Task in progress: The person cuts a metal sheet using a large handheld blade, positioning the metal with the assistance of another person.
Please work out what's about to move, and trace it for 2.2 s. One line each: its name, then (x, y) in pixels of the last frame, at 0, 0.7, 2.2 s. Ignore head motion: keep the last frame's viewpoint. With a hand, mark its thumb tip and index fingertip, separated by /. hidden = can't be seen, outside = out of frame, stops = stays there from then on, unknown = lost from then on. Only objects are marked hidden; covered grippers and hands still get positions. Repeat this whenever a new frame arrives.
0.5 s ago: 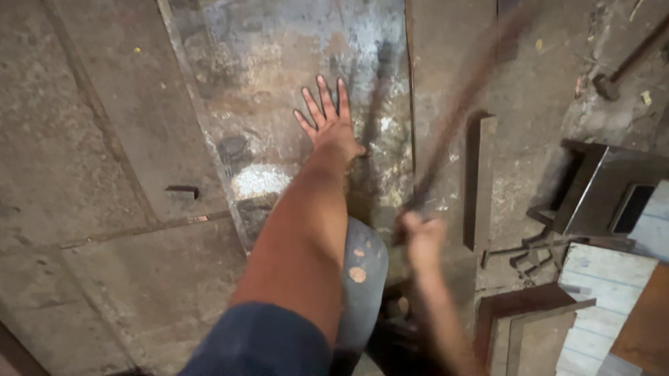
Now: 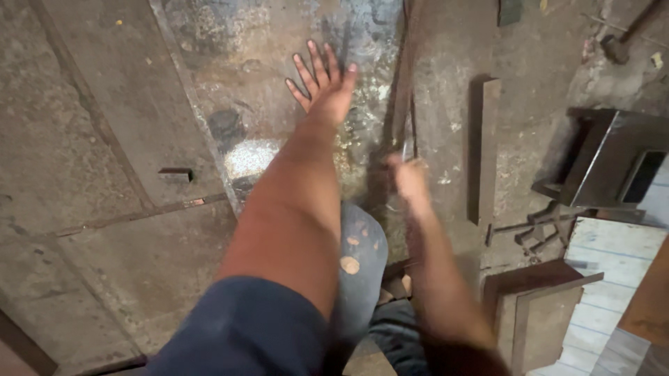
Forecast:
long rusty metal blade: (403, 78) hidden (331, 195)
left hand: (357, 70)/(327, 47) (351, 70)/(319, 50) (339, 61)/(310, 44)
right hand: (408, 152)/(424, 155) (550, 195)/(558, 201) (367, 238)/(371, 239)

